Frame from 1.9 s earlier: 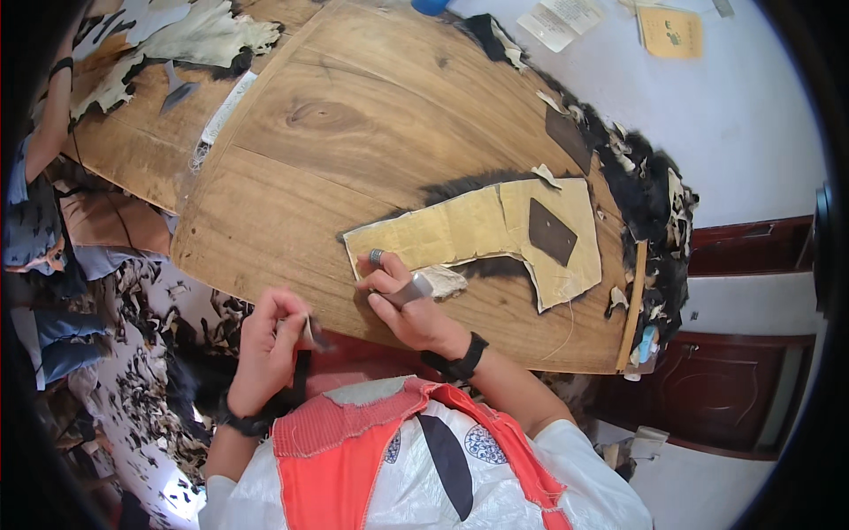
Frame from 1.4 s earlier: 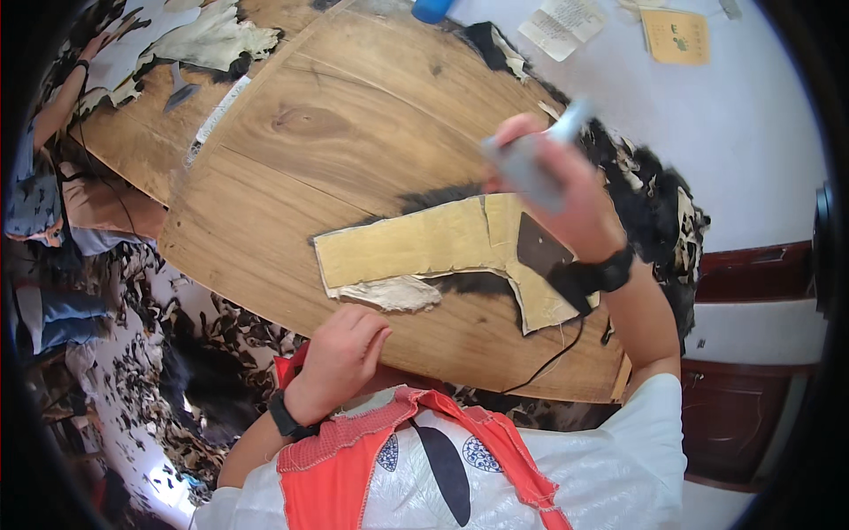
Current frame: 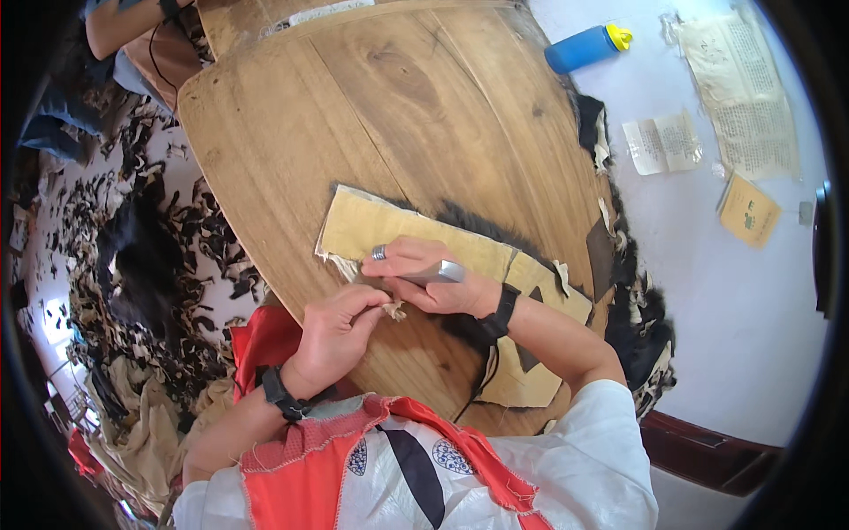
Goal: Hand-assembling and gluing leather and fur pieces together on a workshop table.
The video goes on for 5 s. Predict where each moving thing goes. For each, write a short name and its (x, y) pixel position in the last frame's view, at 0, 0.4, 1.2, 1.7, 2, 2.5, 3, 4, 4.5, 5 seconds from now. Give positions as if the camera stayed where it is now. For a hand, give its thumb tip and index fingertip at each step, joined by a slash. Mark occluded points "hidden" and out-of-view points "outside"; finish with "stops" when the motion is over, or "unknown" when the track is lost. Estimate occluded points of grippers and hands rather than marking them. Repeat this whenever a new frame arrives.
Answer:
metal fur-cutting knife: (432, 274) (391, 254) (358, 233) (516, 172) (535, 194) (551, 224) stops
yellow pattern template with taped back: (471, 254) (471, 254) (471, 254) (471, 254) (484, 278) (513, 292) (502, 302) (539, 336) (541, 318) (518, 267)
pieced black fur panel with tan backing: (475, 223) (475, 223) (475, 223) (475, 223) (462, 324) (458, 325) (452, 309) (479, 334) (470, 322) (440, 299)
narrow cream hide offcut: (378, 298) (373, 302) (367, 315) (355, 368) hidden hidden hidden hidden hidden hidden
thin pale thread: (492, 427) (492, 427) (492, 427) (492, 427) (492, 427) (492, 427) (492, 427) (482, 503) hidden hidden
left hand: (375, 308)/(381, 298) (364, 309)/(370, 299) (358, 331)/(368, 324) (309, 318)/(311, 285) (354, 309)/(375, 246) (349, 259)/(361, 220) (347, 178)/(341, 155) (430, 387)/(472, 369) (454, 360)/(480, 343) (422, 228)/(452, 190)
right hand: (385, 282)/(369, 272) (355, 267)/(337, 258) (325, 251)/(311, 244) (476, 181)/(465, 164) (521, 203)/(530, 194) (569, 280)/(584, 267) (531, 381)/(544, 376) outside (541, 492)/(539, 491) (554, 349)/(550, 346)

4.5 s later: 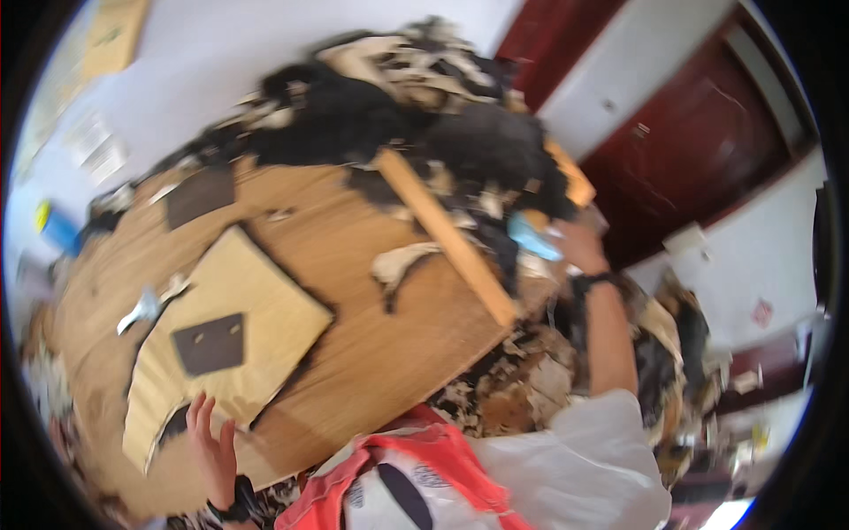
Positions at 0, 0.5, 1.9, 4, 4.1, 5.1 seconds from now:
yellow pattern template with taped back: (225, 305) (204, 305) (228, 335) (154, 245) stops
pieced black fur panel with tan backing: (175, 423) (197, 409) (206, 411) (200, 352) (204, 356) (239, 362)
left hand: (233, 417)/(217, 395) (165, 402)/(139, 381) (166, 408)/(151, 398) (111, 449)/(107, 440) (120, 454)/(115, 444) (151, 456)/(147, 444)
right hand: (572, 241)/(572, 241) (250, 297)/(255, 293) (265, 273)/(247, 231) (356, 335)/(321, 324) (356, 348)/(324, 338) (350, 340)/(343, 317)

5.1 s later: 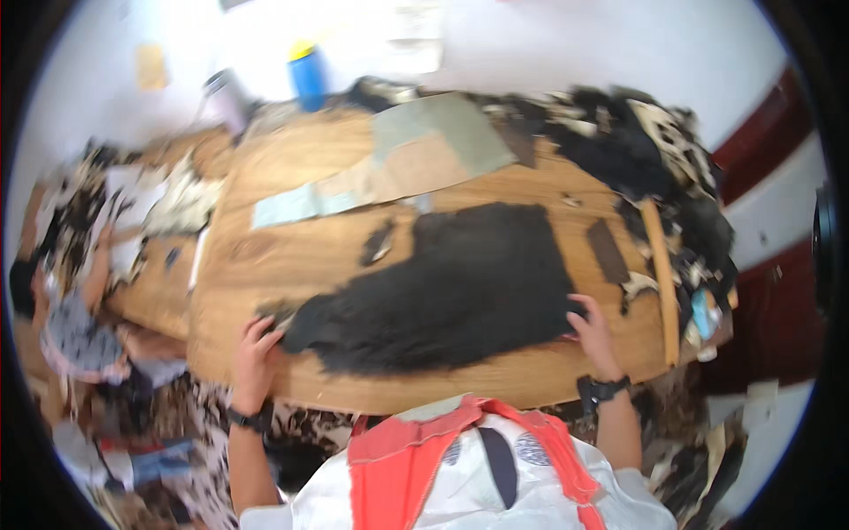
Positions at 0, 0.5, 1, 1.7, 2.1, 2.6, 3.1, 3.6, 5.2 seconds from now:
pieced black fur panel with tan backing: (444, 298) (543, 304) (510, 301) (618, 294) (605, 304) (598, 310) (589, 322) (589, 322) (604, 303)
irregular cream hide with black fur: (655, 130) (655, 130) (655, 130) (655, 130) (655, 130) (655, 130) (632, 118) (628, 72) (396, 275)
left hand: (271, 346)/(278, 332) (259, 312)/(259, 297) (319, 310)/(317, 304) (452, 302)/(437, 300) (465, 302)/(461, 304) (442, 332)/(441, 327) (443, 350)/(438, 343) (498, 274)/(491, 257) (232, 285)/(240, 262)
right hand: (568, 317)/(569, 297) (688, 254)/(688, 237) (570, 307)/(596, 302) (695, 281)/(695, 286) (707, 267)/(715, 267) (689, 194)/(690, 199) (632, 135)/(635, 140) (686, 75)/(652, 76) (627, 256)/(631, 254)

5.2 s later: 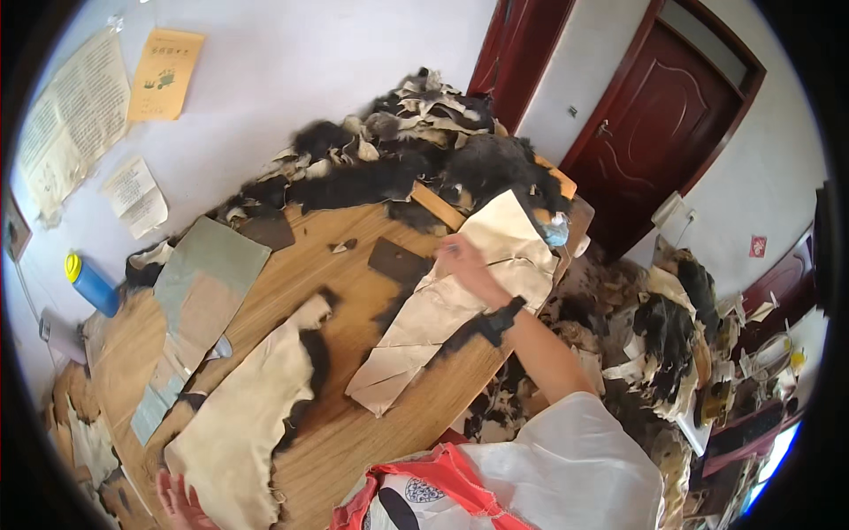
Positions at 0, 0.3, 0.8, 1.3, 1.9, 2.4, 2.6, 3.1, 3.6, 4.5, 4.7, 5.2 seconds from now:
yellow pattern template with taped back: (196, 307) (196, 307) (196, 307) (196, 307) (196, 307) (196, 307) (196, 307) (196, 307) (206, 307) (221, 388) (233, 400) (269, 393)
pieced black fur panel with tan backing: (451, 298) (453, 297) (470, 280) (442, 125) (422, 143) stops
irregular cream hide with black fur: (245, 417) (259, 401) (259, 401) (259, 401) (266, 413) (253, 413) (252, 407) (223, 424) stops
left hand: (156, 495)/(149, 474) (319, 429)/(315, 412) (373, 383)/(359, 373) (336, 274)/(313, 249) (225, 479)/(191, 467) (223, 439)/(183, 421) (212, 431)/(179, 416) (242, 428)/(224, 394) (182, 406)/(164, 379) (136, 455)/(137, 447) (150, 481)/(148, 477) (244, 502)/(221, 463)
right hand: (435, 251)/(440, 244) (515, 236)/(532, 220) (526, 209)/(528, 211) (508, 103)/(515, 92) (366, 358)/(338, 327) (354, 389)/(324, 354) (371, 354)/(356, 320) (363, 410)/(348, 384) (271, 264)/(276, 241) (324, 322)/(305, 313) (360, 370)/(334, 354) (370, 366)/(342, 331)

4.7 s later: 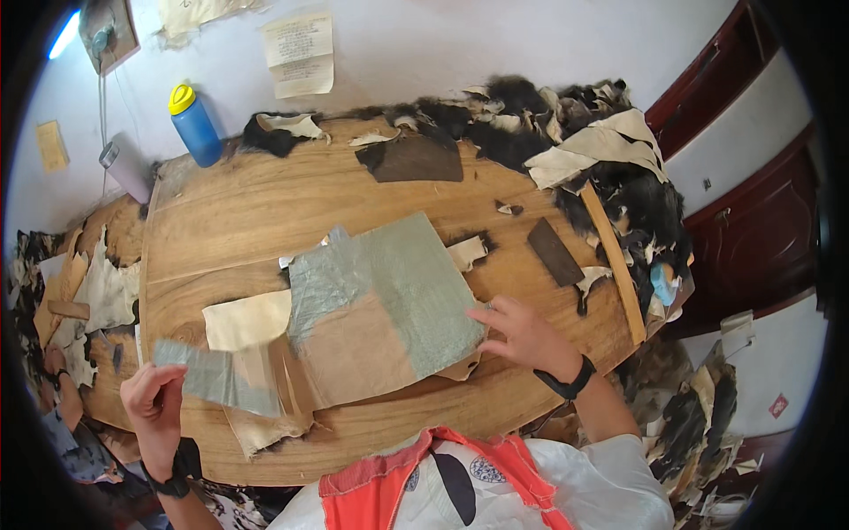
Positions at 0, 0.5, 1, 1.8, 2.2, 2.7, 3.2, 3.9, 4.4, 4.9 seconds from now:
yellow pattern template with taped back: (352, 325) (378, 324) (375, 323) (369, 420) (389, 482) outside outside outside outside (434, 472)
left hand: (179, 380)/(180, 376) (274, 421)/(272, 375) (262, 412)/(274, 380) (236, 493)/(239, 494) outside outside outside outside outside outside/(296, 525)
right hand: (488, 338)/(473, 313) (489, 336)/(490, 293) (486, 331)/(475, 322) (484, 300)/(478, 314) (435, 358)/(431, 364) outside outside outside (411, 521)/(398, 515) (463, 379)/(458, 383)

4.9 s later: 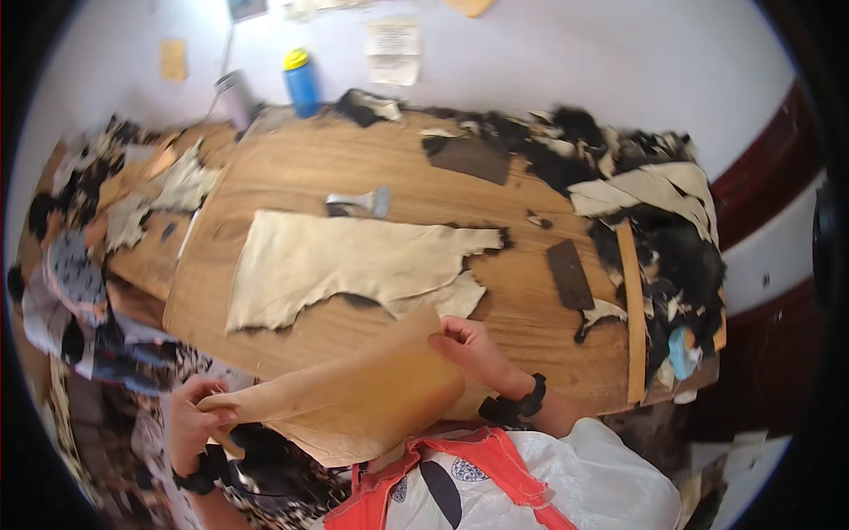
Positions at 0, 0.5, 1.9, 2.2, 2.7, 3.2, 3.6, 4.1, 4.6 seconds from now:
metal fur-cutting knife: (363, 200) (363, 200) (363, 200) (363, 200) (363, 200) (363, 200) (368, 204) (433, 239) (440, 232)
yellow pattern template with taped back: (358, 397) (368, 290) (378, 289) (382, 292) (359, 288) stops
dark weight plate with two holes: (569, 274) (569, 274) (569, 274) (571, 272) (436, 234) (387, 247) stops
irregular cream hide with black fur: (352, 265) (352, 265) (352, 265) (352, 265) (352, 265) (352, 265) (352, 265) (352, 265) (452, 252)
left hand: (230, 406)/(224, 387) (269, 237)/(267, 234) (348, 313)/(372, 258) (359, 311)/(374, 257) (336, 312)/(336, 259) (334, 324)/(339, 274) (337, 321)/(342, 273) (414, 314)/(424, 279) (449, 243)/(443, 250)
right hand: (431, 335)/(427, 339) (449, 289)/(457, 303) (484, 302)/(494, 308) (562, 292)/(591, 274) (441, 276)/(457, 218) (385, 225)/(393, 209) (360, 208)/(356, 202) (411, 253)/(437, 261) (474, 242)/(479, 242)

